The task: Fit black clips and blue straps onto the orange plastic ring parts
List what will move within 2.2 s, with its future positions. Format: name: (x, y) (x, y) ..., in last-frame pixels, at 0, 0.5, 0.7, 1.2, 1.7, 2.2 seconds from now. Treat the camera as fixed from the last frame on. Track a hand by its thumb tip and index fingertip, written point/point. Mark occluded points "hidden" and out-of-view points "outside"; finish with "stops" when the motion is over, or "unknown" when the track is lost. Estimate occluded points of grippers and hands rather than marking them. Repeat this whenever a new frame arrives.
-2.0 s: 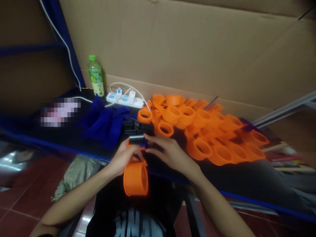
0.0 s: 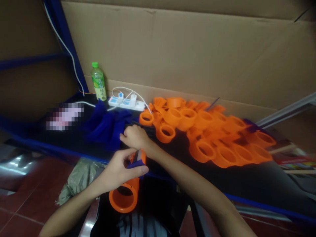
orange plastic ring part: (126, 192) (127, 192) (130, 185) (142, 167) (141, 172) (145, 176)
small blue plastic piece: (135, 165) (136, 166) (132, 157) (126, 140) (126, 145) (137, 169)
wide blue strap: hidden hidden (129, 117) (154, 146) (147, 150) (156, 168)
left hand: (146, 166)/(142, 163) (148, 170)/(144, 163) (143, 156)/(142, 152) (133, 137)/(135, 135) (137, 146)/(134, 137) (152, 173)/(149, 148)
right hand: (121, 134)/(126, 137) (125, 130)/(129, 136) (138, 119)/(139, 124) (168, 155)/(168, 158) (160, 168)/(159, 161) (154, 156)/(154, 158)

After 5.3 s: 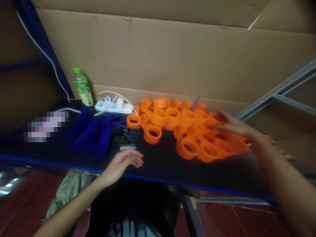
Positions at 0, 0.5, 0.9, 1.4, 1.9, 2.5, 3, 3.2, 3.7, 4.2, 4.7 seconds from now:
orange plastic ring part: hidden (235, 101) (144, 174) (123, 195) (126, 193) (132, 185) (133, 186) (133, 185) (132, 184) (135, 179) (137, 180)
silver metal strip: hidden hidden hidden hidden hidden (139, 149) (135, 150) (132, 149) (132, 147) (130, 144) (128, 144)
black clip: hidden hidden hidden hidden hidden hidden hidden hidden hidden (137, 129) (129, 148)
left hand: (136, 155)/(142, 156) (136, 156)/(142, 155) (130, 157)/(137, 143) (131, 164)/(136, 161) (133, 161)/(137, 158) (135, 156)/(137, 152) (136, 157)/(137, 153) (135, 156)/(137, 151) (132, 152)/(135, 151) (130, 150)/(134, 147) (131, 151)/(134, 147)
right hand: (213, 122)/(220, 111) (227, 110)/(245, 99) (152, 193)/(149, 159) (136, 150)/(131, 147) (134, 147)/(135, 148) (147, 150)/(146, 150) (142, 151)/(142, 152) (139, 150)/(138, 151) (138, 132)/(135, 127) (141, 131)/(138, 127) (138, 148)/(134, 144)

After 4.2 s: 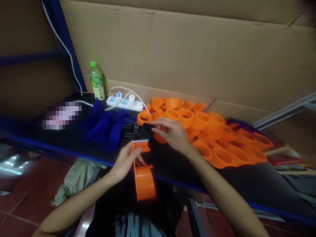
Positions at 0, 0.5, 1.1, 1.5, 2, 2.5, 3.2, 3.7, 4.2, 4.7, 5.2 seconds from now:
orange plastic ring part: (144, 176) (146, 177) (140, 176) (137, 175) (137, 174) (132, 175) (137, 172) (135, 175) (133, 176) (131, 178) (135, 176)
silver metal strip: (141, 141) (138, 141) (135, 140) (132, 139) (132, 139) (133, 139) (131, 138) (132, 139) stops
black clip: (149, 126) (140, 145) (136, 144) (133, 143) (132, 142) (133, 143) (133, 141) (132, 143) (135, 143) stops
small blue plastic piece: hidden hidden hidden hidden hidden hidden (139, 127) (141, 140) (144, 143) (143, 146) (144, 148)
left hand: (141, 147)/(144, 145) (142, 148)/(144, 144) (137, 146)/(140, 146) (134, 141)/(137, 146) (132, 140)/(137, 145) (126, 137)/(138, 149) (129, 138)/(137, 142) (137, 143)/(137, 142) (137, 142)/(137, 143) (138, 149)/(137, 145) (140, 152)/(138, 143)
right hand: (153, 129)/(149, 124) (149, 146)/(146, 142) (147, 149)/(143, 145) (146, 146)/(140, 145) (138, 118)/(133, 117) (125, 119)/(116, 122) (140, 125)/(138, 122) (145, 145)/(145, 141) (143, 151)/(142, 139) (143, 154)/(140, 141) (146, 156)/(142, 141)

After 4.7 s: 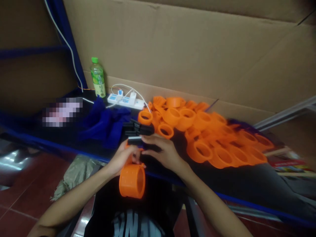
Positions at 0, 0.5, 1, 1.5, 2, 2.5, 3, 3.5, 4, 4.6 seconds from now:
orange plastic ring part: (132, 176) (136, 174) (138, 179) (133, 192) (132, 202) (139, 189) (147, 165) stops
silver metal strip: (135, 138) (136, 138) (139, 146) (143, 156) (148, 167) (144, 159) hidden hidden hidden (125, 140)
black clip: (135, 142) (136, 142) (141, 148) (137, 158) (144, 168) (140, 161) hidden hidden hidden hidden
small blue plastic piece: (145, 144) (145, 146) (150, 151) (142, 162) (150, 176) (146, 170) (128, 146) (127, 145) (128, 145) (130, 148)
wide blue strap: hidden hidden hidden hidden hidden (121, 113) (155, 138) (154, 146) (152, 147) (151, 150)
left hand: (140, 147)/(138, 143) (142, 150)/(140, 141) (146, 155)/(139, 148) (148, 165)/(148, 161) (154, 180)/(151, 174) (150, 175)/(151, 163) (134, 144)/(133, 134) (133, 143)/(131, 136) (135, 144)/(132, 133) (137, 149)/(134, 134)
right hand: (145, 152)/(142, 139) (147, 154)/(143, 139) (151, 150)/(143, 141) (144, 131)/(134, 132) (119, 142)/(116, 145) (129, 116)/(126, 115) (166, 146)/(164, 141) (168, 153)/(170, 159) (166, 154)/(170, 160) (164, 156)/(166, 160)

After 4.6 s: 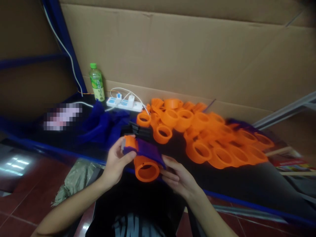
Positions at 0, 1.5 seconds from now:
orange plastic ring part: (145, 165) (148, 178)
silver metal strip: (123, 143) (135, 167)
small blue plastic piece: (129, 151) (140, 183)
wide blue strap: (150, 151) (157, 179)
left hand: (135, 151)/(132, 136) (149, 193)/(151, 156)
right hand: (162, 157)/(165, 161) (156, 162)/(159, 164)

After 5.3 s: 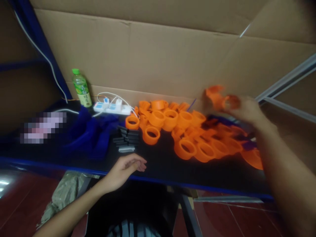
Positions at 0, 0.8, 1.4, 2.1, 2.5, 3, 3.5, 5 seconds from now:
orange plastic ring part: (222, 100) (111, 172) (120, 177) (125, 181) (124, 180) (123, 181) (127, 177) (118, 178)
silver metal strip: hidden hidden (136, 135) (135, 144) (127, 144) (129, 144) (126, 142) (118, 142)
black clip: hidden hidden hidden hidden hidden hidden (124, 123) (118, 145)
left hand: (140, 161)/(146, 161) (105, 145)/(116, 143) (120, 150)/(123, 147) (130, 153)/(132, 151) (128, 151)/(130, 147) (127, 152)/(130, 149) (125, 149)/(127, 145) (119, 144)/(121, 145)
right hand: (219, 106)/(228, 98) (129, 152)/(127, 149) (140, 138)/(140, 138) (141, 146)/(141, 145) (132, 141)/(130, 139) (121, 132)/(115, 132) (133, 125)/(127, 122) (124, 124)/(121, 122)

